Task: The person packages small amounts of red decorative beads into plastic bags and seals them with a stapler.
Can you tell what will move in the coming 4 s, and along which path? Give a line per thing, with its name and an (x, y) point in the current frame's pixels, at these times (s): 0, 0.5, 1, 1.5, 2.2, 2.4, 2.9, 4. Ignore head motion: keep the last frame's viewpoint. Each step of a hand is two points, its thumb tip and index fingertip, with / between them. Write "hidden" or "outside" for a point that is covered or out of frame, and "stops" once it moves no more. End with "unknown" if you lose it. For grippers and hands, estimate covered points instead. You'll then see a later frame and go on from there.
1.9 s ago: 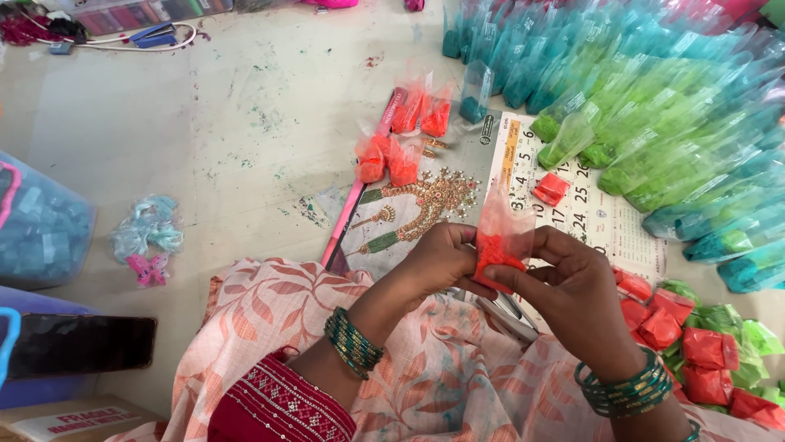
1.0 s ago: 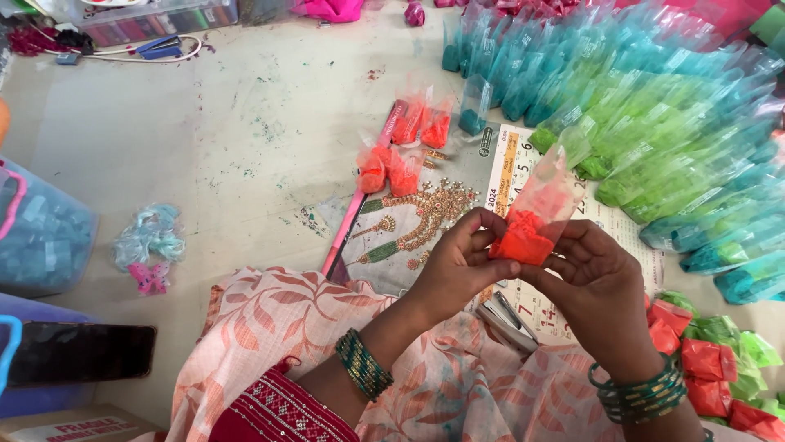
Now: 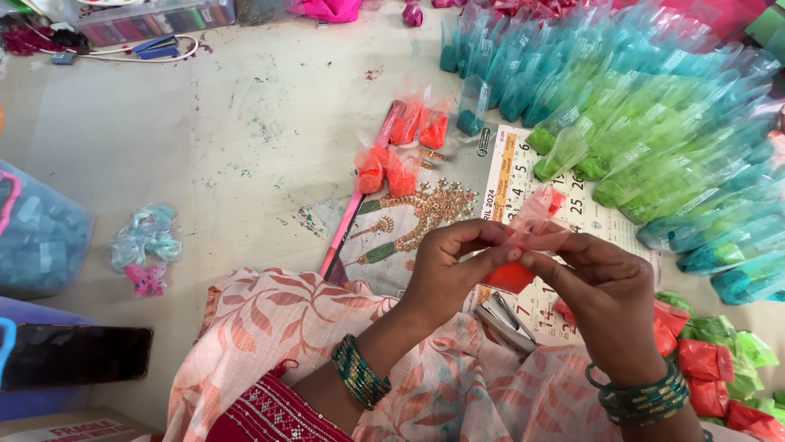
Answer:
small plastic bag of red beads: (513, 266) (508, 274) (501, 270) (505, 273) (508, 276) (511, 273) (505, 283) (497, 288)
left hand: (507, 253)/(509, 243) (508, 252)/(511, 242) (502, 243)/(503, 233) (507, 249)/(506, 238) (510, 254)/(505, 219) (513, 259)/(516, 240) (510, 257)/(515, 250) (508, 261)/(512, 254)
right hand: (539, 261)/(533, 238) (540, 255)/(534, 230) (529, 264)/(525, 245) (537, 258)/(536, 242) (541, 259)/(540, 243) (546, 251)/(545, 238) (543, 254)/(541, 240) (528, 279)/(520, 247)

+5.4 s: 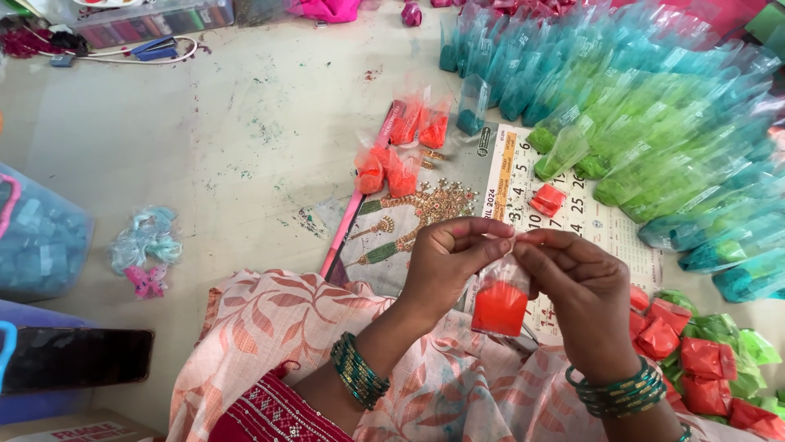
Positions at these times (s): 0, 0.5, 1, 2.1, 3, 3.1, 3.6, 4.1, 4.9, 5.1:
small plastic bag of red beads: (500, 302) (497, 290) (500, 287) (501, 288) (501, 281) (500, 277) (495, 279) (486, 285) (494, 281) (492, 281)
left hand: (502, 244)/(507, 235) (493, 247)/(506, 251) (499, 248)/(504, 226) (495, 242)/(510, 233) (500, 247)/(505, 235) (501, 245)/(505, 232) (496, 241)/(503, 225) (487, 237)/(500, 244) (498, 239)/(507, 245) (494, 242)/(505, 249)
right hand: (532, 251)/(526, 237) (549, 249)/(531, 243) (528, 254)/(525, 236) (542, 253)/(526, 242) (537, 258)/(522, 246) (549, 251)/(529, 236) (524, 256)/(518, 241) (527, 261)/(514, 245) (524, 254)/(521, 240) (524, 253)/(523, 240)

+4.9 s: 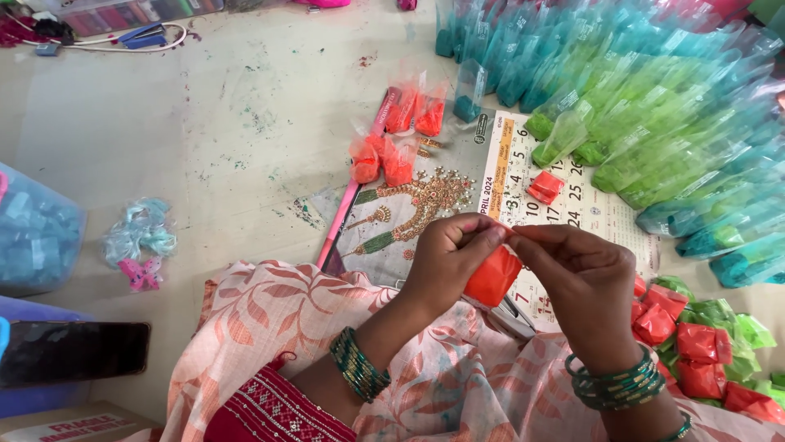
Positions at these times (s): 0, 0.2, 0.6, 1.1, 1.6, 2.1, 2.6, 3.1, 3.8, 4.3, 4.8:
small plastic bag of red beads: (493, 275) (491, 274) (491, 271) (496, 267) (509, 260) (526, 279) (530, 259) (537, 263) (539, 257) (535, 251) (508, 275)
left hand: (498, 232)/(506, 238) (493, 235)/(504, 242) (479, 230)/(489, 240) (496, 233)/(502, 238) (489, 230)/(495, 230) (477, 230)/(486, 222) (477, 234)/(485, 227) (476, 232)/(484, 227) (476, 234)/(485, 229) (475, 236)/(483, 231) (476, 227)/(490, 228)
right hand: (523, 247)/(521, 233) (524, 246)/(522, 232) (523, 258)/(510, 239) (527, 251)/(517, 232) (531, 253)/(533, 245) (538, 263)/(541, 263) (544, 258)/(546, 258) (555, 250)/(552, 251) (555, 245)/(554, 248) (551, 252)/(553, 255) (532, 265)/(526, 268)

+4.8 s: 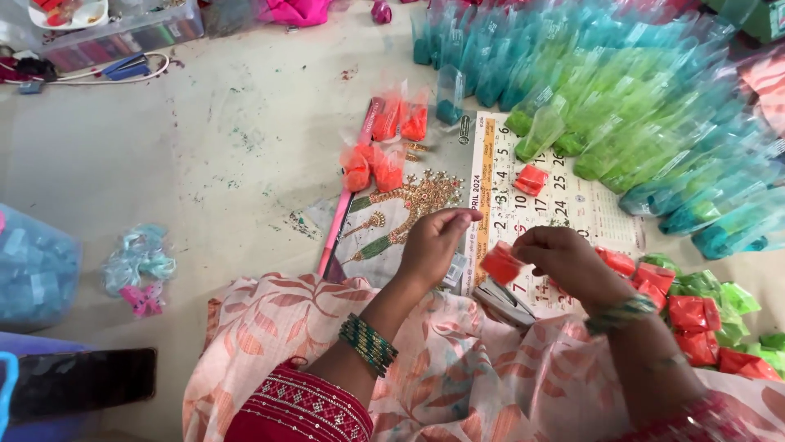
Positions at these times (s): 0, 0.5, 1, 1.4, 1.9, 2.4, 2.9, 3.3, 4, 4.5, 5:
small plastic bag of red beads: (500, 263) (505, 254) (511, 245) (519, 239) (505, 253) (498, 258) (502, 250) (500, 254) (500, 257) (493, 271) (483, 261)
left hand: (467, 219)/(479, 219) (490, 227)/(503, 233) (493, 226)/(504, 225) (502, 256)/(494, 246) (495, 230)/(503, 222) (493, 229)/(498, 225) (486, 222)/(495, 218) (480, 225)/(493, 231) (492, 234)/(493, 235) (498, 247)/(496, 244) (487, 235)/(489, 230)
right hand: (521, 251)/(516, 254) (523, 236)/(516, 236) (532, 225)/(528, 222) (540, 220)/(534, 216) (523, 228)/(522, 219) (526, 227)/(523, 219) (526, 234)/(519, 219) (532, 240)/(521, 228) (532, 244)/(513, 228) (521, 259)/(511, 253) (496, 246)/(496, 237)

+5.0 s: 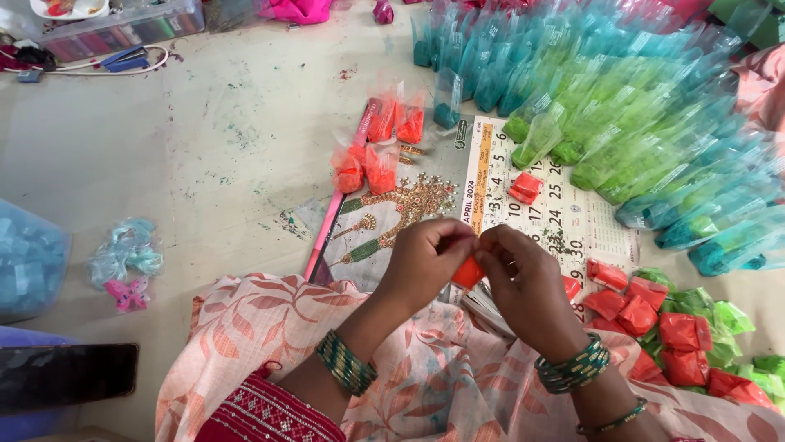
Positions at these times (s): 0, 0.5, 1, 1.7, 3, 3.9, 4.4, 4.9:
small plastic bag of red beads: (467, 271) (452, 234) (449, 239) (453, 244) (435, 230) (458, 234) (467, 245) (470, 247)
silver metal stapler: (487, 311) (487, 311) (487, 311) (487, 311) (486, 309) (491, 283) (493, 282) (503, 278)
left hand: (472, 244)/(475, 239) (474, 234)/(473, 221) (456, 221)/(469, 223) (460, 228)/(474, 228) (445, 214)/(456, 218) (468, 232)/(475, 229) (482, 251)/(488, 244) (480, 269)/(490, 249)
right hand: (481, 256)/(481, 247) (475, 246)/(475, 238) (483, 247)/(473, 239) (485, 249)/(473, 241) (488, 303)/(505, 286) (474, 301)/(467, 281) (473, 293)/(486, 305) (478, 284)/(486, 294)

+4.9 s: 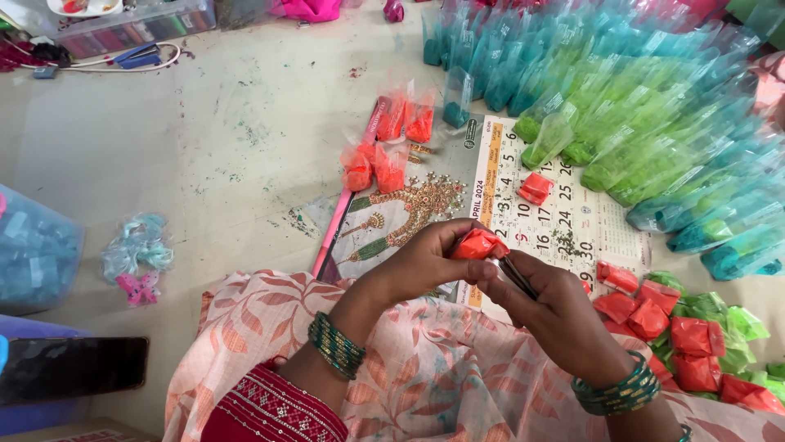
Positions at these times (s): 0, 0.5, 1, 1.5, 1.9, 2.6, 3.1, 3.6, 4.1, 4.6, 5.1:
small plastic bag of red beads: (480, 246) (478, 242) (468, 236) (459, 234) (433, 240) (418, 224) (441, 233) (630, 288) hidden hidden hidden
silver metal stapler: (513, 276) (507, 276) (499, 275) (486, 274) (476, 301) (485, 281) (496, 315) stops
small plastic bag of red beads: (389, 171) (389, 171) (389, 171) (389, 171) (389, 171) (389, 171) (389, 171) (389, 171) (389, 171) (381, 183) (475, 264)
left hand: (489, 267)/(499, 248) (492, 259)/(496, 247) (488, 244)/(489, 234) (458, 218)/(471, 223) (419, 209)/(446, 235) (408, 199)/(430, 214) (427, 213)/(442, 223) (448, 226)/(458, 240) (429, 222)/(433, 225) (408, 208)/(412, 211) (464, 242)/(487, 255)
right hand: (487, 283)/(495, 293) (485, 276)/(490, 284) (474, 279)/(481, 255) (462, 287)/(489, 241) (454, 306)/(483, 245) (481, 274)/(514, 273) (484, 245)/(490, 250) (641, 292)/(661, 298) (528, 252)/(531, 244) (399, 187)/(404, 184) (504, 253)/(505, 238)

